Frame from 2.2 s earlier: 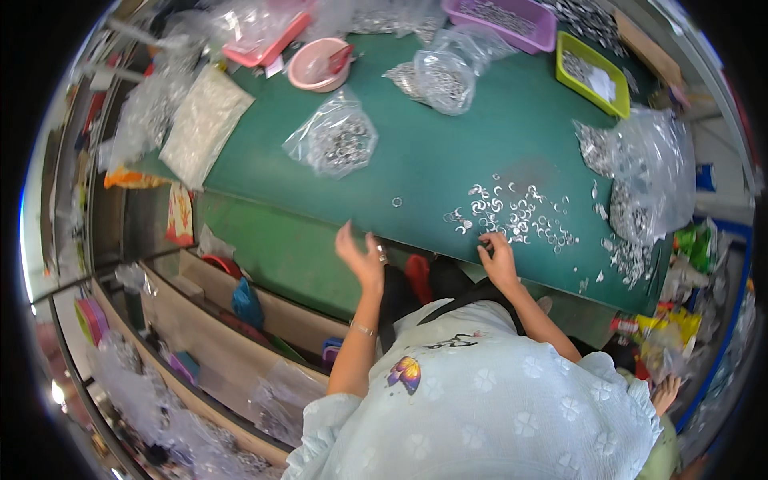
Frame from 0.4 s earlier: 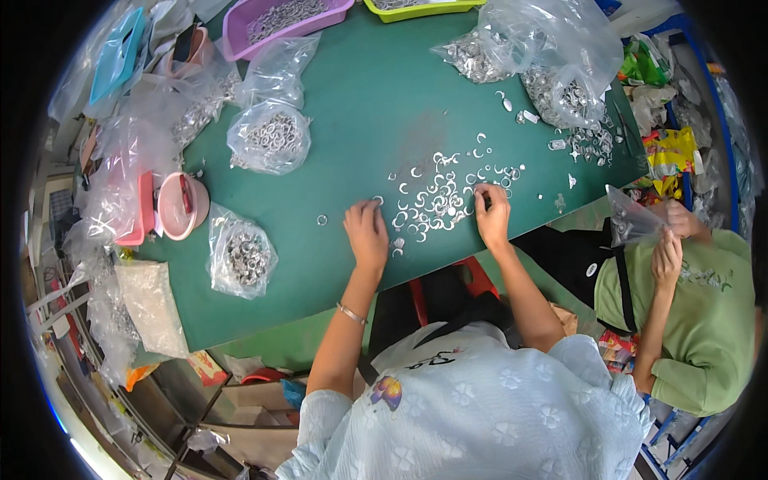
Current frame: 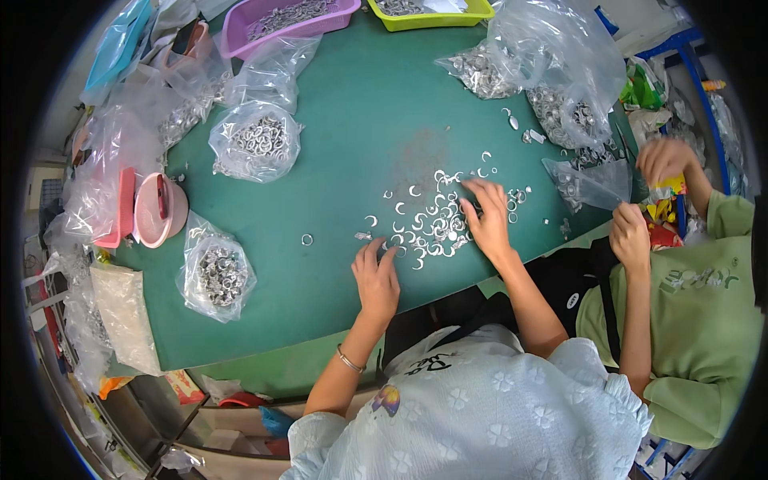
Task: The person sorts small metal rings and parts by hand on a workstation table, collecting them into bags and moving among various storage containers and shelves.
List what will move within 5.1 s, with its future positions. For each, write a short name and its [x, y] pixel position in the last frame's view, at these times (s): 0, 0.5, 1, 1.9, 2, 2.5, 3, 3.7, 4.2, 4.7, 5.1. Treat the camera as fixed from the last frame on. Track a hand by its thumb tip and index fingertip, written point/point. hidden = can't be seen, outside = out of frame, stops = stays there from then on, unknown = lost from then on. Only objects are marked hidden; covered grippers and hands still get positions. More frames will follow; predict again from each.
small silver metal part: hidden hidden hidden hidden hidden hidden [501, 195] [401, 262] [342, 319] [331, 345] [319, 411]
left hand: [390, 260]/[395, 248] [374, 275]/[370, 265] [364, 275]/[362, 266] [358, 272]/[358, 266] [359, 272]/[357, 266] [359, 270]/[359, 263] [361, 272]/[359, 265] [399, 275]/[386, 267] [352, 327]/[346, 325] [338, 348]/[334, 346] [319, 415]/[317, 411]
right hand: [464, 202]/[466, 187] [466, 186]/[466, 179] [460, 180]/[456, 174] [498, 205]/[487, 181] [499, 209]/[491, 185] [532, 179]/[537, 169] [503, 203]/[500, 190] [414, 259]/[402, 240] [344, 315]/[330, 301] [327, 348]/[317, 343] [321, 411]/[324, 404]

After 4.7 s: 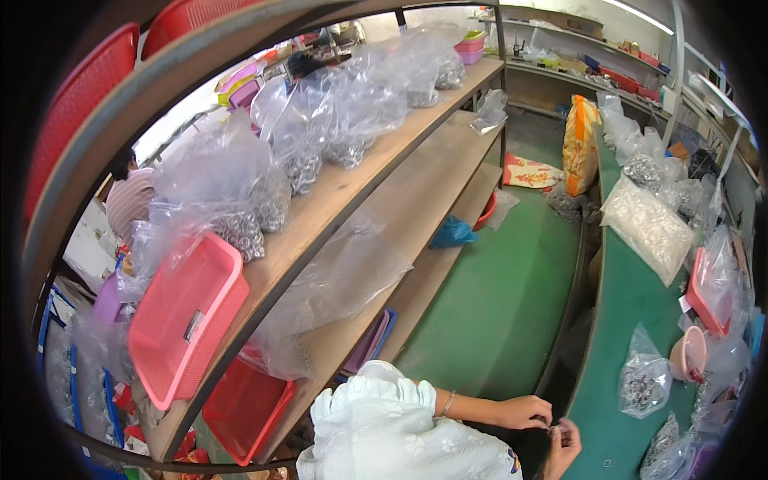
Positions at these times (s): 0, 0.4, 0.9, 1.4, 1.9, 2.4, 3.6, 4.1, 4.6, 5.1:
small silver metal part: [551, 428] [549, 396] [447, 212] hidden hidden hidden hidden hidden hidden hidden
left hand: [542, 429]/[545, 425] [546, 391]/[545, 389] [433, 221]/[437, 210] [363, 203]/[356, 195] [328, 160]/[292, 165] [336, 174]/[305, 176] [323, 332]/[306, 334] [327, 333]/[316, 340] [439, 413]/[432, 428] [548, 450]/[569, 460]
right hand: [557, 428]/[562, 420] [554, 404]/[548, 405] [456, 214]/[456, 218] [321, 106]/[320, 103] [332, 145]/[330, 146] [217, 122]/[212, 119] [189, 175]/[193, 175] [175, 179]/[175, 181] [117, 225]/[109, 238] outside

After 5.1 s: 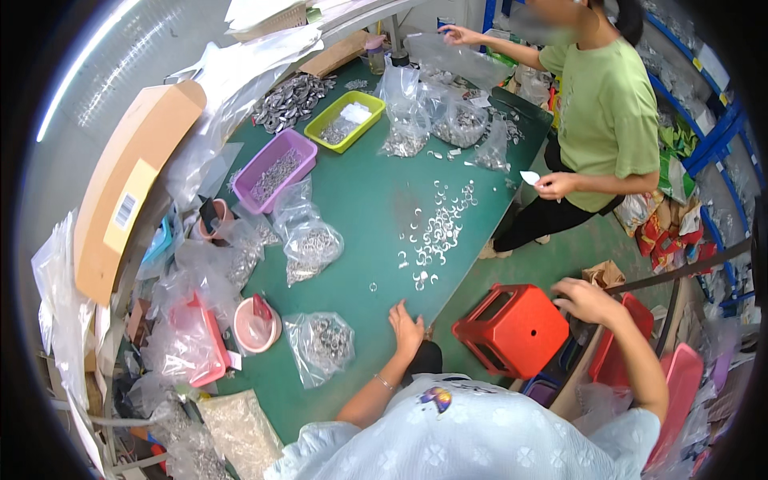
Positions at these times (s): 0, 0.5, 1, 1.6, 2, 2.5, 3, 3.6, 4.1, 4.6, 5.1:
left hand: [419, 317]/[402, 300] [397, 298]/[381, 286] [430, 266]/[415, 260] [437, 263]/[427, 254] [438, 267]/[432, 257] [477, 269]/[472, 261] [467, 252]/[480, 242] [484, 255]/[487, 248] stops
right hand: [558, 304]/[556, 291] [487, 238]/[487, 231] [469, 197]/[470, 183] [446, 221]/[440, 205] [458, 239]/[446, 226] [452, 198]/[448, 192] [485, 248]/[481, 245] [448, 211]/[449, 208] [510, 165]/[506, 162] [524, 134]/[524, 131] [523, 130]/[523, 127]

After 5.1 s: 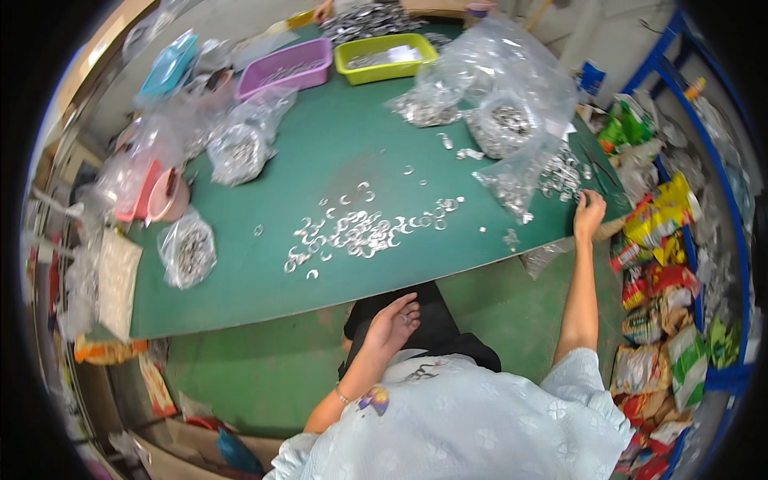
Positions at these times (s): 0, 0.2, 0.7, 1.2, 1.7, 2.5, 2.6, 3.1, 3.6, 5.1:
left hand: [402, 300]/[414, 295] [399, 295]/[419, 291] [408, 288]/[430, 284] [402, 289]/[421, 283] [396, 282]/[425, 283] [394, 287]/[414, 282] [399, 289]/[417, 283] [402, 292]/[417, 286] [400, 302]/[411, 287] [400, 292]/[411, 288]
right hand: [583, 194]/[585, 191] [494, 210]/[493, 200] [412, 268]/[413, 235] [405, 277]/[399, 241] [401, 262]/[399, 226] [396, 257]/[387, 239] [393, 237]/[385, 223] [416, 225]/[414, 219] [409, 249]/[412, 242] [408, 234]/[407, 228]

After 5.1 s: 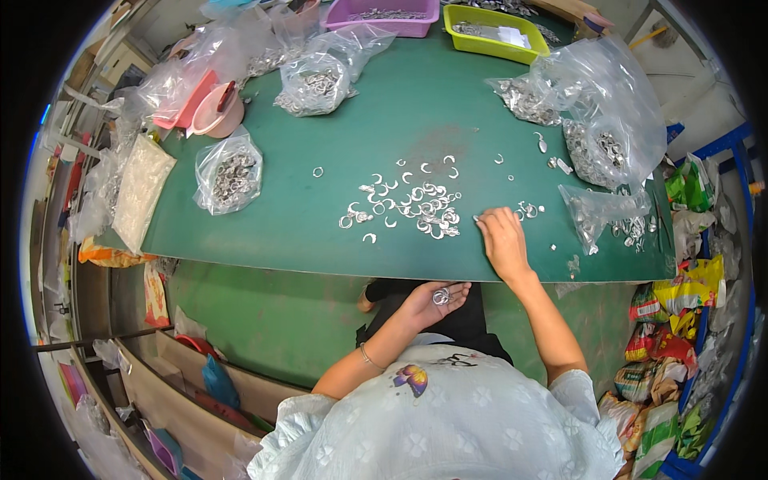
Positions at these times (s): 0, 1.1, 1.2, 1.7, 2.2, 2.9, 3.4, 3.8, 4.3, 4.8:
handful of crescent metal pieces: [440, 296] [413, 302] [405, 306] [391, 303] [390, 305] hidden hidden hidden hidden hidden
thin silver ring: [346, 222] [346, 222] [346, 222] [346, 222] [346, 222] [346, 222] [331, 220] [322, 220] [317, 209] [309, 205]
left hand: [449, 280]/[461, 279] [422, 289]/[435, 282] [413, 288]/[426, 283] [390, 281]/[403, 285] [395, 281]/[404, 287] [348, 245]/[342, 238] [328, 219]/[324, 219] [321, 222]/[314, 222] [311, 212]/[311, 213] [308, 218]/[313, 215]
right hand: [480, 226]/[482, 219] [346, 89]/[341, 86] [352, 144]/[345, 135] [349, 195]/[344, 186] [447, 194]/[445, 191] [621, 250]/[627, 244] [483, 230]/[484, 216] [436, 236]/[434, 217] [476, 214]/[479, 211] [480, 214]/[477, 206]

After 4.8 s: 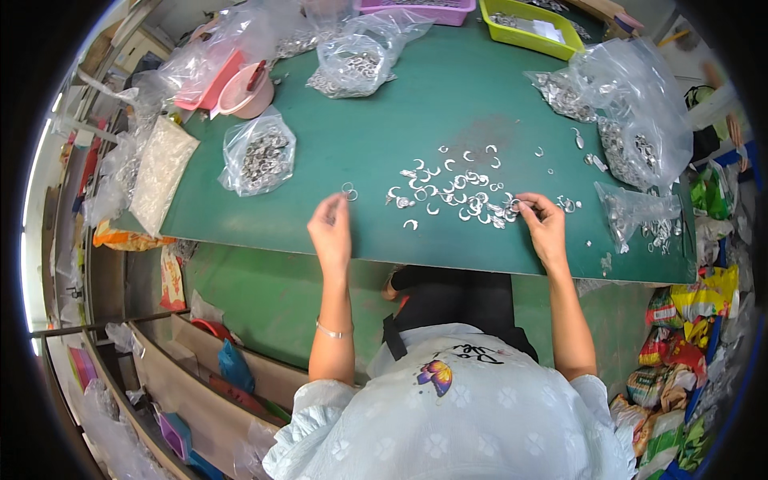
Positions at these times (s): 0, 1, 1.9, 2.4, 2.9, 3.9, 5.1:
handful of crescent metal pieces: hidden [452, 246] [484, 299] [487, 292] [483, 299] [484, 300] [466, 289]
left hand: [346, 201]/[351, 198] [461, 226]/[464, 229] [492, 281]/[506, 282] [492, 274]/[506, 277] [495, 284]/[506, 284] [494, 286]/[506, 280] [465, 267]/[491, 272]
right hand: [520, 205]/[517, 198] [523, 216]/[522, 206] [538, 211]/[539, 196] [516, 264]/[516, 247] [558, 217]/[562, 216] [612, 224]/[619, 214] [483, 233]/[483, 204]

